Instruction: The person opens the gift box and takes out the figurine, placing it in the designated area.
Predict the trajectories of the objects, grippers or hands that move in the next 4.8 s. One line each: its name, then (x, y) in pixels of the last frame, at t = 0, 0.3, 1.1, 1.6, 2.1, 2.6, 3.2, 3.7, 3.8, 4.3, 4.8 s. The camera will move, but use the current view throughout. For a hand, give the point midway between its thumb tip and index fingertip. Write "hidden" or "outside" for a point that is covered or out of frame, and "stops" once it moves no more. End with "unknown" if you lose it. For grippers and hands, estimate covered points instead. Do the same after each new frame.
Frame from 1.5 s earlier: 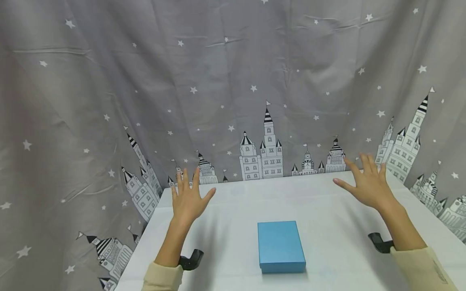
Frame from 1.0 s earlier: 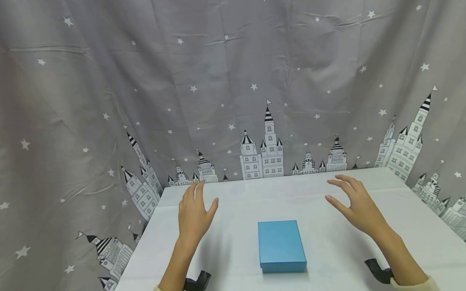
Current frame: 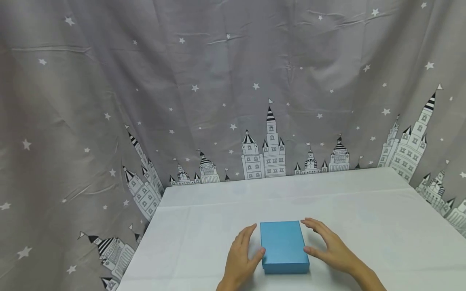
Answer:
blue gift box lid: (283, 243) (283, 243) (284, 244) (283, 244) (284, 244) (283, 242) (284, 237) (281, 233) (280, 231) (271, 231) (260, 233)
left hand: (251, 234) (258, 241) (261, 246) (262, 247) (262, 248) (262, 247) (261, 242) (257, 238) (256, 237) (248, 238) (235, 238)
right hand: (293, 233) (289, 242) (288, 247) (288, 247) (288, 246) (287, 245) (289, 241) (288, 238) (288, 237) (282, 237) (272, 240)

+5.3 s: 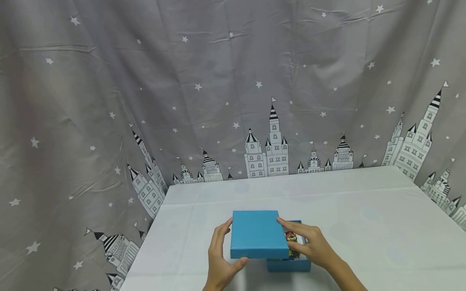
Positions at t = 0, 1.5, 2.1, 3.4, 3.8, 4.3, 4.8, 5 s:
blue gift box lid: (258, 233) (250, 231) (235, 233) (223, 247) stops
left hand: (232, 234) (230, 240) (216, 238) (206, 251) (206, 252) (205, 251) (195, 231) (201, 222)
right hand: (272, 230) (257, 228) (242, 236) (227, 252) (227, 252) (227, 252) (227, 249) (234, 245)

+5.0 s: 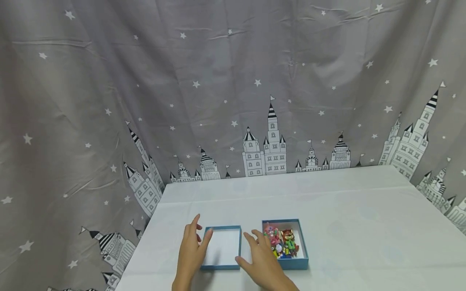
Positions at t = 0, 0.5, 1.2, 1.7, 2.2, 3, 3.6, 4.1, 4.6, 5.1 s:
left hand: (198, 221) (244, 226) (263, 241) stops
right hand: (232, 244) (278, 226) (286, 239) (287, 240) (288, 227) (265, 228) (262, 230) stops

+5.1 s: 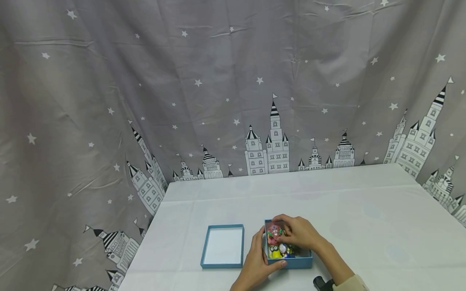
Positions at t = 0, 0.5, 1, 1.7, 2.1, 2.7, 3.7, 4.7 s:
small pink and green figurine: (276, 230) (279, 228) (306, 218) (325, 227) (328, 231) stops
right hand: (265, 229) (269, 226) (295, 216) (315, 224) (317, 229) (319, 228) (281, 240) (274, 248)

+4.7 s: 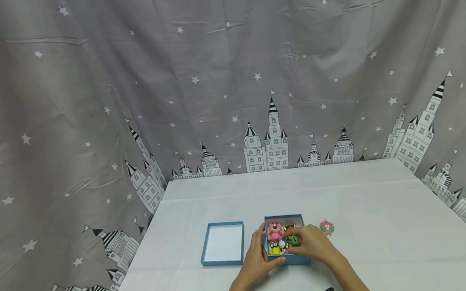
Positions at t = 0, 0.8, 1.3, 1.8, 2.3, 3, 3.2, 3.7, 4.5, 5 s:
white dog figurine with black ears: (283, 245) (283, 245) (284, 244) (284, 241) (291, 230) (338, 220) (343, 221) stops
right hand: (274, 244) (275, 244) (274, 245) (274, 240) (283, 229) (332, 219) (337, 220) (339, 222) (339, 222) (342, 216)

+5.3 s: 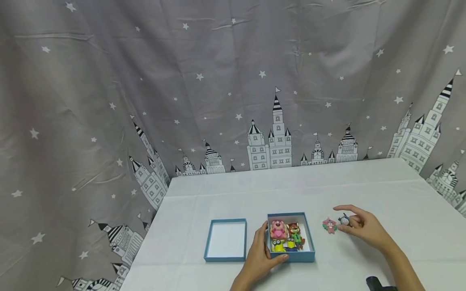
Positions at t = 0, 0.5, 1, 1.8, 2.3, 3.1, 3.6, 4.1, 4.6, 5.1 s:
right hand: (327, 217) (292, 226) (285, 232) stops

